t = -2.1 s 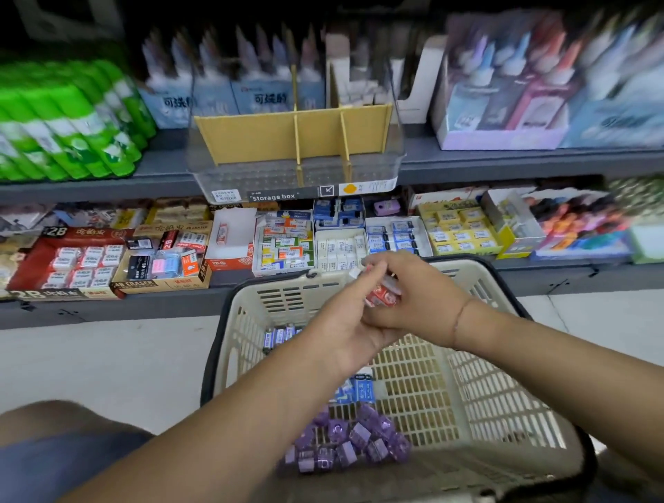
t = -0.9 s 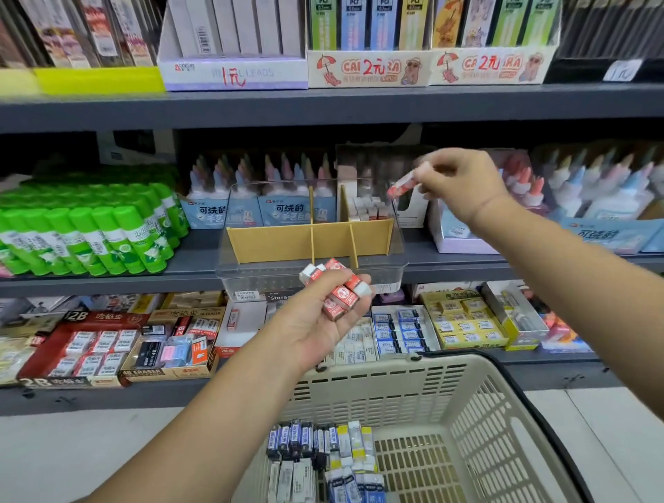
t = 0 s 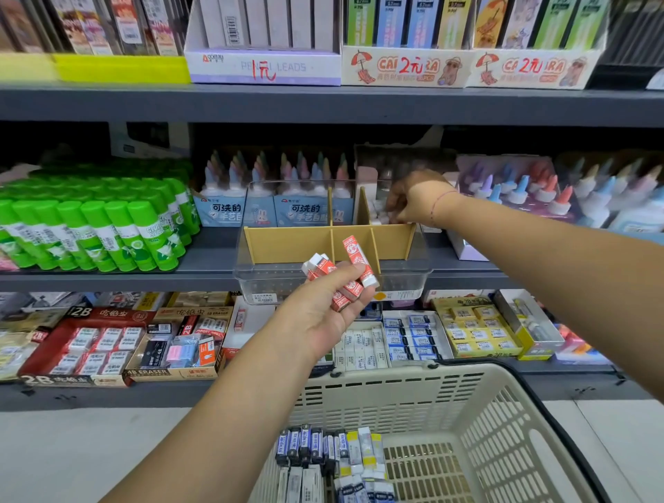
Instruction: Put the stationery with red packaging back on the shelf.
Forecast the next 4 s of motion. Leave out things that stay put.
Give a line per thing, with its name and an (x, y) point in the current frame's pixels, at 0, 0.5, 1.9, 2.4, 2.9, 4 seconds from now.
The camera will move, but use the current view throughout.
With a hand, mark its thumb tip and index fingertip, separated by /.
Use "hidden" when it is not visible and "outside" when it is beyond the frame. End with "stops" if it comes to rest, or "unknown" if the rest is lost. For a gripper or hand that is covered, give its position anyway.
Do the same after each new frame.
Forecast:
red and white eraser: (359, 260) (362, 261) (410, 201) (407, 204) (408, 207) (402, 214)
left hand: (370, 272)/(362, 270) (373, 271)/(365, 268) (367, 256)/(367, 268) (362, 254)/(365, 270) (360, 254)/(364, 270) (360, 260)/(368, 273)
right hand: (394, 215)/(389, 210) (379, 194)/(387, 202) (412, 189)/(403, 179) (412, 192)/(403, 182) (407, 189)/(397, 185) (393, 196)/(383, 196)

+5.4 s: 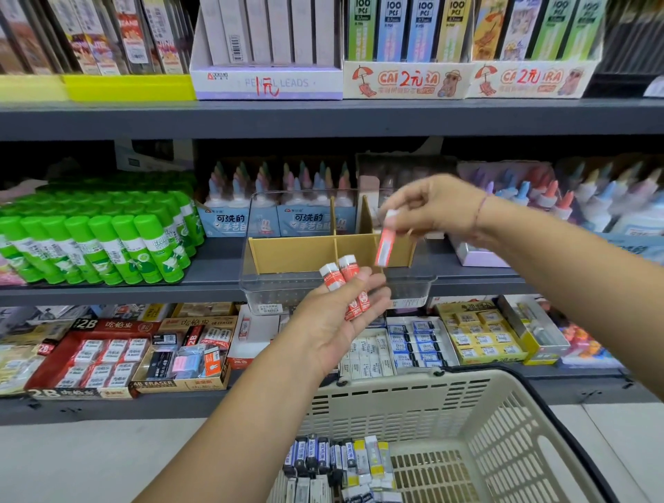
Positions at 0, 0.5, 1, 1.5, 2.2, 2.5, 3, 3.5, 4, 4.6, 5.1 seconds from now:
red and white eraser: (386, 241) (393, 215) (380, 230) hidden hidden hidden hidden hidden hidden hidden hidden
red and white eraser: (354, 280) (355, 283) (357, 284) (365, 283) (404, 218) (404, 222) (401, 229) hidden hidden hidden hidden
red and white eraser: (338, 288) (339, 291) (340, 290) (343, 291) (348, 289) (352, 289) (365, 284) (373, 277) (423, 206) (408, 215) (407, 219)
left hand: (374, 278)/(378, 277) (371, 278)/(376, 279) (372, 279)/(373, 283) (377, 280)/(381, 285) (371, 277)/(374, 282) (368, 276)/(375, 281) (375, 278)/(388, 275) (381, 271)/(380, 269) (381, 304)/(360, 259) (380, 310)/(361, 257) (378, 310)/(361, 257)
right hand: (386, 226)/(383, 218) (391, 203)/(383, 191) (386, 226)/(385, 219) (383, 227)/(381, 228) (402, 207)/(408, 194) (401, 214)/(401, 201) (398, 224)/(397, 226) (370, 246)/(364, 243) (415, 197)/(417, 185) (397, 202)/(394, 194) (397, 210)/(396, 202)

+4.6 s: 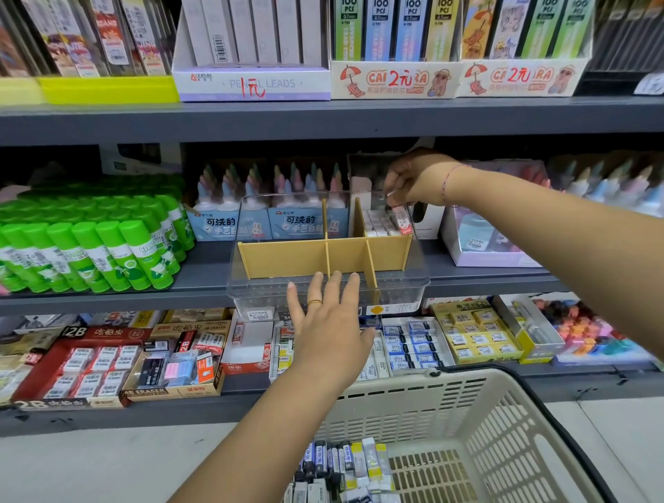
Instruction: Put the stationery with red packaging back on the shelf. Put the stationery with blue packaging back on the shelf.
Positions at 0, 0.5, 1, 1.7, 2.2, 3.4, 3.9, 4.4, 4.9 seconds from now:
blue and white eraser: hidden hidden hidden hidden hidden hidden (378, 408) (363, 331) (347, 249)
blue and white eraser: hidden hidden hidden hidden hidden hidden hidden (355, 332) (299, 272)
blue and white eraser: hidden hidden hidden hidden hidden hidden (357, 406) (333, 339) (283, 291)
left hand: (373, 314)/(354, 260) (371, 314)/(354, 260) (368, 319)/(354, 257) (267, 438)/(233, 408) (264, 436)/(240, 414) (263, 439)/(246, 424) (368, 391)/(369, 377) (351, 294)/(375, 295) (289, 240)/(320, 256)
right hand: (389, 203)/(385, 195) (389, 211)/(388, 203) (407, 220)/(402, 230) outside outside/(393, 498) outside (340, 427)/(355, 401) (353, 291)/(332, 292) (332, 204)/(337, 238)

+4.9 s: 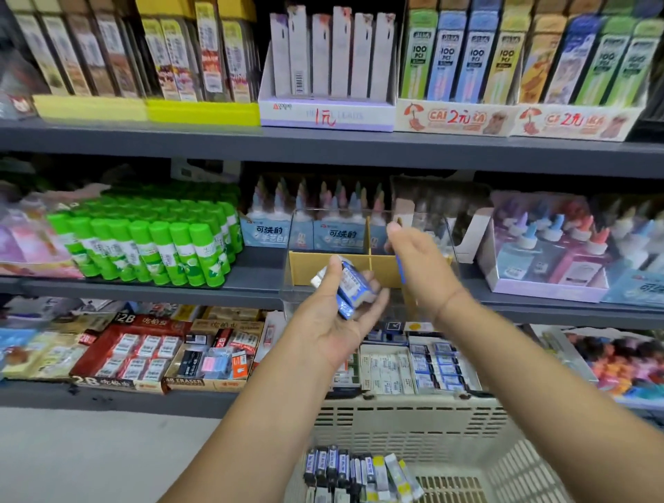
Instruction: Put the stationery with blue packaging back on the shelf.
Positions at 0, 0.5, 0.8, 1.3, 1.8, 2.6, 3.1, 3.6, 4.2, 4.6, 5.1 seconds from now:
blue and white eraser: (400, 268) (382, 218) (386, 229) (376, 245) stops
blue and white eraser: hidden hidden hidden hidden hidden (356, 283) (367, 261) (387, 237) hidden hidden hidden
blue and white eraser: (352, 284) (334, 272) (343, 279) (344, 289) (345, 290) (344, 289) (349, 280) (346, 285) (345, 285) (356, 277) (369, 262)
blue and white eraser: hidden hidden hidden hidden hidden hidden (328, 273) (323, 278) (323, 282) (331, 283) (333, 287)
blue and white eraser: (336, 300) (318, 286) (326, 293) (327, 302) (328, 305) (328, 305) (326, 297) stops
left hand: (345, 254)/(372, 271) (326, 245)/(348, 259) (335, 250)/(356, 266) (339, 259)/(359, 276) (342, 262)/(358, 279) (344, 257)/(364, 277) (353, 257)/(366, 269) (352, 267)/(361, 274) (352, 270)/(359, 276) (360, 276)/(364, 277) (353, 282)/(356, 282)
right hand: (386, 225)/(388, 256) (390, 210)/(393, 207) (386, 217)/(385, 214) (376, 223)/(373, 216) (379, 228)/(374, 228) (375, 217)/(366, 212) (366, 251)/(365, 251) (390, 221)/(394, 214) (391, 213)/(392, 212) (385, 216)/(388, 220) (368, 246)/(370, 251)

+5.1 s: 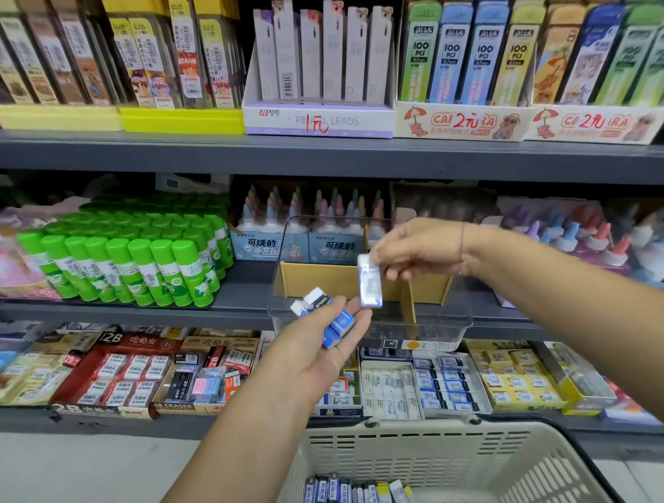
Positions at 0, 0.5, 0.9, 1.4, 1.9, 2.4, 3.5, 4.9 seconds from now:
blue and white eraser: (330, 311) (330, 308) (334, 306) (354, 304) (393, 250) hidden hidden hidden
blue and white eraser: (319, 328) (317, 327) (319, 327) (327, 325) (341, 321) (350, 307) hidden hidden
left hand: (351, 305)/(355, 305) (349, 305)/(351, 302) (354, 304)/(357, 304) (369, 313)/(373, 315) (358, 301)/(361, 313) (350, 304)/(367, 313) (344, 309)/(348, 306) (307, 481)/(284, 427)
right hand: (368, 263)/(370, 268) (375, 241)/(379, 238) (378, 238)/(385, 230) (343, 290)/(345, 291) (393, 239)/(396, 230) (393, 233)/(393, 229) (370, 250)/(375, 243) outside

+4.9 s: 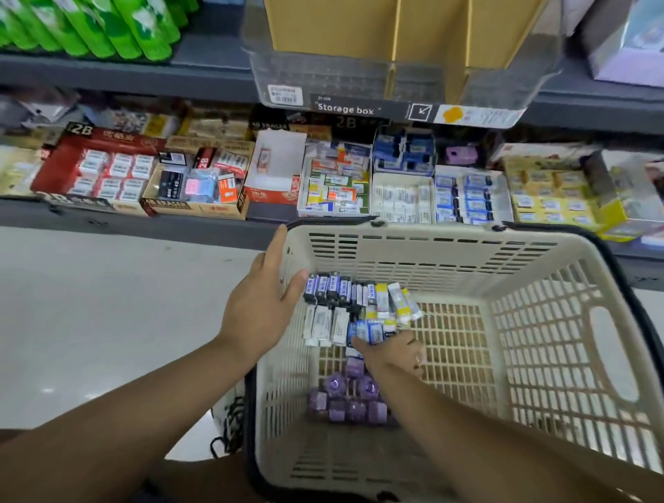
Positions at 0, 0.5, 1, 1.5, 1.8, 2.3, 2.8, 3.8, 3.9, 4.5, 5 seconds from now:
blue and white eraser: hidden hidden hidden (417, 321) (456, 187) (470, 68) outside hidden hidden hidden hidden
blue and white eraser: hidden hidden hidden hidden hidden hidden (400, 10) (398, 9) (402, 7) outside hidden
bunch of blue and white erasers: (371, 332) (372, 333) (374, 333) (390, 332) (403, 193) (405, 93) (355, 41) (341, 33) (345, 24) (329, 20) (332, 26)
left hand: (304, 267)/(279, 219) (303, 267)/(278, 219) (305, 267)/(279, 219) (348, 263)/(319, 212) (450, 171)/(465, 189) (456, 54)/(475, 58) outside/(420, 5) outside outside outside outside
right hand: (352, 337)/(403, 339) (353, 337)/(400, 342) (353, 333)/(392, 338) (372, 338)/(396, 327) (399, 201)/(413, 187) (444, 60)/(434, 34) outside outside outside outside outside

